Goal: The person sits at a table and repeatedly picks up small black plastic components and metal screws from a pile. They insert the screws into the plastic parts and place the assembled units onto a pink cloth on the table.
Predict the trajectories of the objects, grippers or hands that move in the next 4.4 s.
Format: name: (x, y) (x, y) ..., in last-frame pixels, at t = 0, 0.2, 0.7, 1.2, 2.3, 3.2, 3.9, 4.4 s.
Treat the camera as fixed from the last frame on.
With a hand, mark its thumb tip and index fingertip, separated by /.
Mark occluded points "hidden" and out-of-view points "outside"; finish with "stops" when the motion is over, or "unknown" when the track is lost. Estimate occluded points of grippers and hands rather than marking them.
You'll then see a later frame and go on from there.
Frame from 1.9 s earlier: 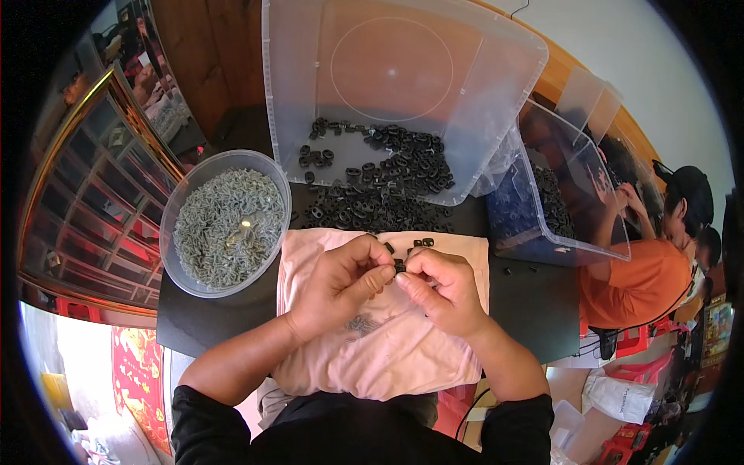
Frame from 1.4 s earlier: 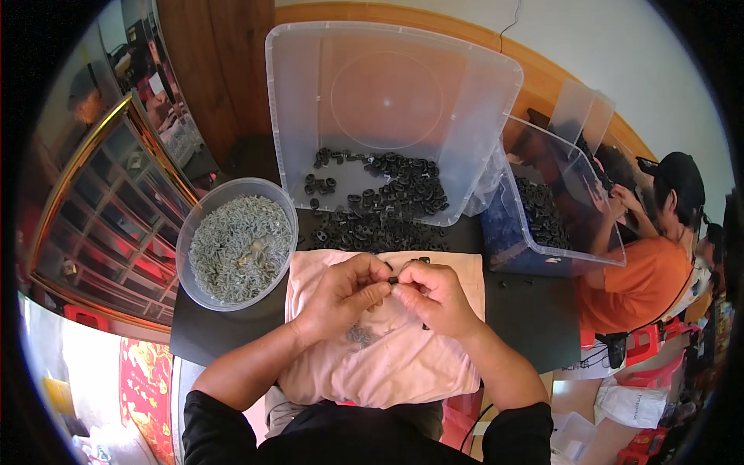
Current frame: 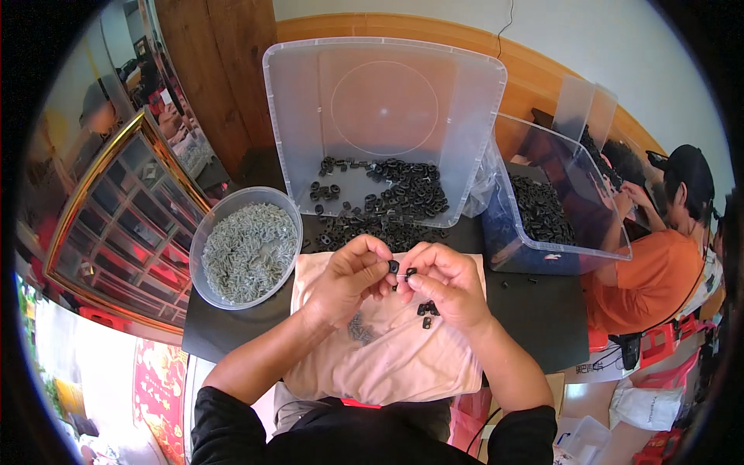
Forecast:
black oval plastic shell: (393, 266) (396, 266) (394, 274) (394, 278) (395, 280) (399, 282) (395, 275) (400, 282)
left hand: (383, 262)/(389, 256) (390, 266)/(398, 263) (386, 275)/(393, 277) (394, 285)/(396, 282) (392, 282)/(398, 272) (392, 285)/(399, 274) (389, 278)/(394, 269) (392, 282)/(401, 274)
right hand: (414, 280)/(416, 276) (417, 275)/(415, 271) (419, 275)/(427, 285) (418, 283)/(429, 289) (420, 288)/(432, 290) (409, 292)/(428, 294) (412, 289)/(410, 272) (404, 296)/(404, 275)

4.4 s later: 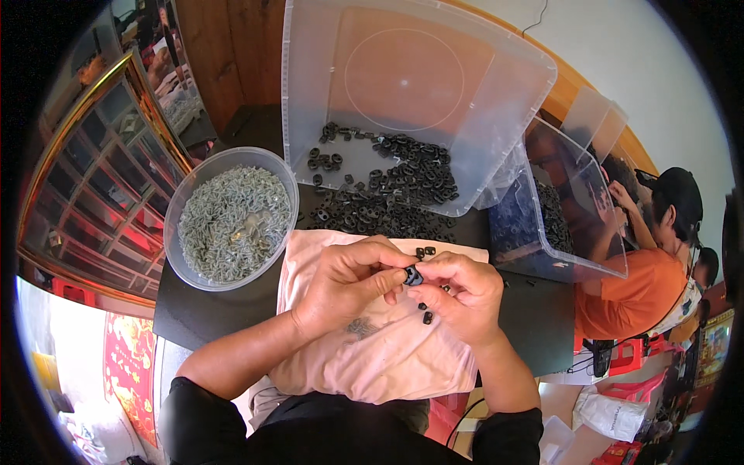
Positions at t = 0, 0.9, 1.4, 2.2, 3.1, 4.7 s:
black oval plastic shell: (413, 276) (416, 281) (414, 277) (482, 255) hidden hidden
left hand: (404, 274)/(415, 267) (405, 273)/(405, 261) (405, 274)/(400, 256) (395, 252)/(392, 242) (371, 248)/(372, 243) (372, 292)/(366, 284)
right hand: (414, 291)/(418, 268) (411, 292)/(417, 273) (409, 296)/(414, 264) (473, 264)/(483, 235) (406, 246)/(406, 242) (416, 252)/(412, 241)

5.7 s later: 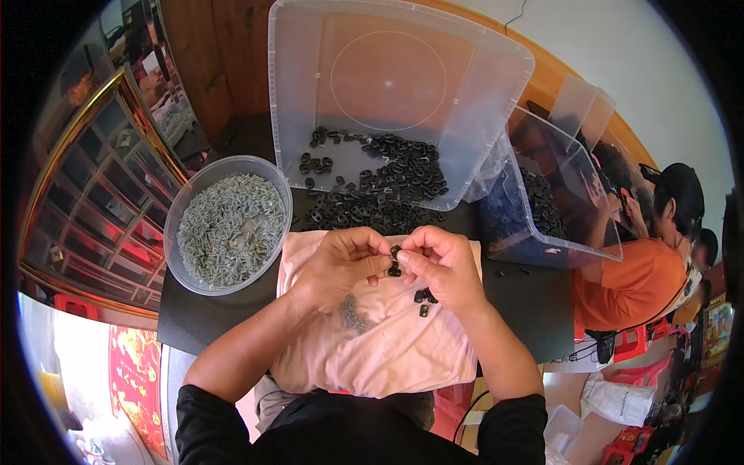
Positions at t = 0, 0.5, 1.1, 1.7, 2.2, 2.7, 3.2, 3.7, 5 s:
small black plastic insert: (395, 250) (389, 253) (437, 216) (433, 215) (433, 214) (400, 246) (405, 245) (412, 241) (399, 253)
black oval plastic shell: hidden hidden hidden hidden (386, 188) (390, 242) (395, 246) (392, 250) (391, 251)
left hand: (390, 260)/(391, 255) (387, 259)/(387, 258) (347, 207)/(350, 202) (356, 180)/(349, 175) (384, 197)/(379, 187) (390, 249)/(384, 244) (388, 250)/(387, 240) (387, 257)/(392, 241) (389, 260)/(401, 244)
right hand: (402, 256)/(404, 254) (396, 258)/(404, 261) (444, 212)/(443, 207) (438, 216)/(434, 208) (436, 218)/(433, 208) (408, 248)/(400, 238) (413, 247)/(406, 238) (418, 246)/(415, 234) (405, 261)/(410, 260)

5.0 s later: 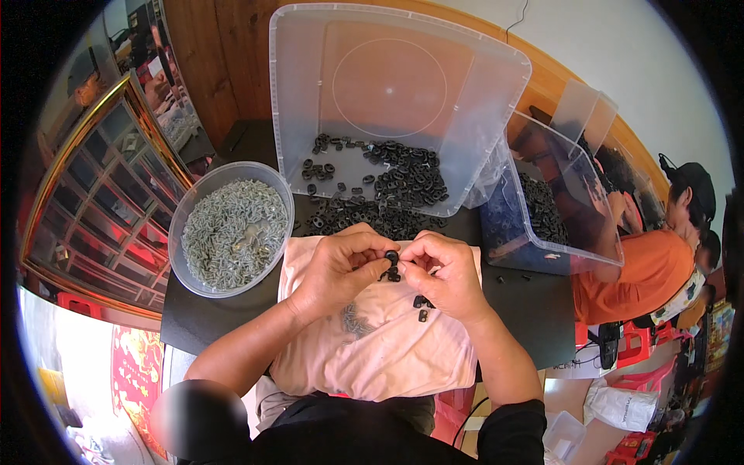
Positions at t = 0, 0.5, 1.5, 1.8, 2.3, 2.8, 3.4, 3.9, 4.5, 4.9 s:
small black plastic insert: (399, 258) (403, 257) (411, 254) (412, 246) (406, 251) (399, 250) (400, 250) hidden hidden hidden
black oval plastic shell: (391, 257) (396, 264) (382, 245) (393, 257) (397, 261) (396, 257) (398, 258) (392, 253) (392, 249) hidden
left hand: (389, 265)/(400, 250) (385, 268)/(401, 253) (380, 252)/(386, 241) (388, 263)/(392, 254) (391, 266)/(394, 258) (385, 254)/(394, 251) (388, 256)/(395, 252) (380, 252)/(387, 250) (381, 248)/(389, 248) (367, 230)/(378, 232)
right hand: (404, 267)/(409, 265) (405, 273)/(410, 272) (412, 258)/(410, 248) (415, 252)/(412, 239) (411, 255)/(407, 243) (409, 253)/(404, 240) (410, 255)/(404, 241) (394, 265)/(392, 241) (396, 261)/(396, 235) (496, 220)/(505, 199)

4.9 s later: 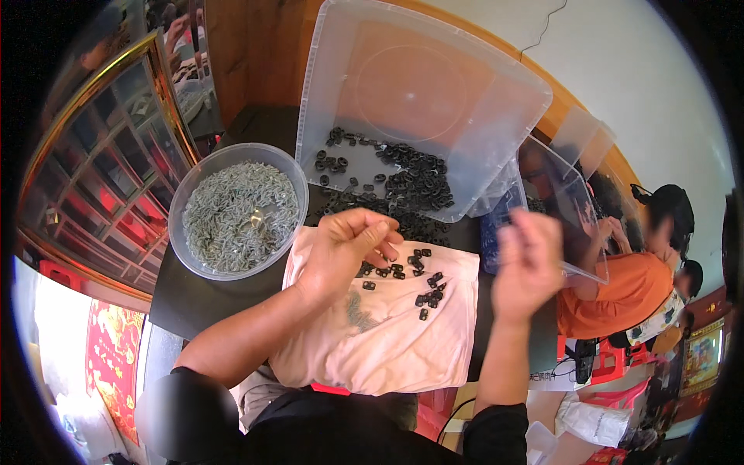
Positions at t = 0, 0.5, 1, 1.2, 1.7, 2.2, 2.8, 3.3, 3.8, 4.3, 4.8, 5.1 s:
small black plastic insert: hidden hidden hidden hidden (392, 266) (407, 273) (404, 287) (401, 288) (403, 280) (415, 267) (417, 259) (416, 261)
small metal screw: hidden hidden hidden hidden hidden (415, 267) (410, 275) (405, 281) (408, 274) (412, 264) (409, 256) hidden
left hand: (386, 226)/(396, 229) (369, 279)/(371, 275) (371, 266)/(373, 266) (367, 256)/(366, 255) (383, 268)/(390, 261) (402, 273)/(405, 269) (397, 284)/(397, 284) (396, 281)/(397, 283) (400, 272)/(401, 274) (408, 263)/(415, 260) (405, 256)/(409, 251) (408, 257)/(405, 259)
right hand: (508, 230)/(519, 212) (495, 235)/(497, 225) (404, 284)/(402, 279) (386, 286)/(383, 280) (408, 272)/(411, 268) (423, 268)/(420, 264) (416, 281)/(413, 277) (414, 281)/(415, 277) (417, 274)/(418, 272) (425, 258)/(412, 270) (427, 260)/(423, 264) (421, 264)/(425, 267)

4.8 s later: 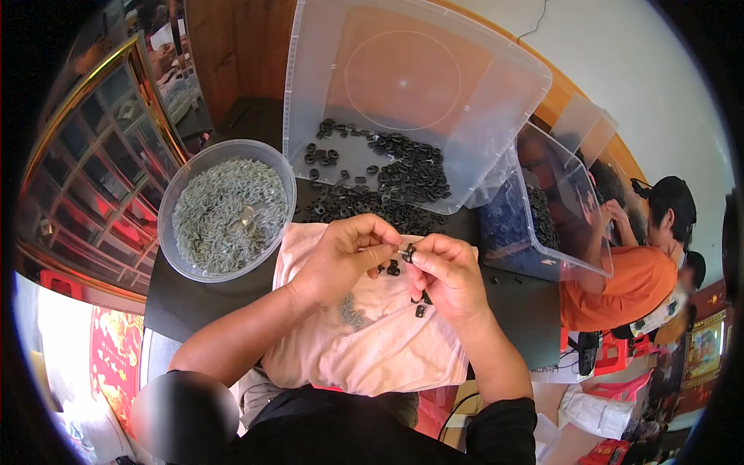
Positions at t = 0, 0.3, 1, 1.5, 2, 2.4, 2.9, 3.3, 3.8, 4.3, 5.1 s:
small black plastic insert: (408, 255) (408, 256) (403, 252) (446, 218) (438, 222) (436, 223) (427, 230) (402, 248) (402, 249) (407, 253) (402, 258)
small metal screw: (400, 251) hidden hidden hidden (432, 219) (431, 220) (420, 233) (396, 253) (396, 255) hidden hidden
black oval plastic shell: hidden hidden hidden hidden hidden (382, 193) (382, 238) (391, 257) (386, 260) (391, 267) (392, 267)
left hand: (395, 252)/(399, 246) (398, 253)/(396, 255) (398, 257)/(397, 251) (353, 189)/(356, 187) (372, 192)/(381, 181) (377, 198)/(380, 186) (379, 240)/(379, 231) (384, 256)/(393, 247) (386, 266)/(395, 256) (388, 274)/(393, 276) (389, 274)/(394, 278)
right hand: (418, 255)/(415, 260) (413, 259)/(417, 263) (408, 258)/(411, 257) (453, 219)/(451, 219) (445, 218)/(443, 209) (444, 219)/(442, 210) (431, 232)/(429, 221) (411, 251)/(409, 243) (411, 251)/(409, 243) (417, 258)/(415, 248) (415, 262)/(409, 254)

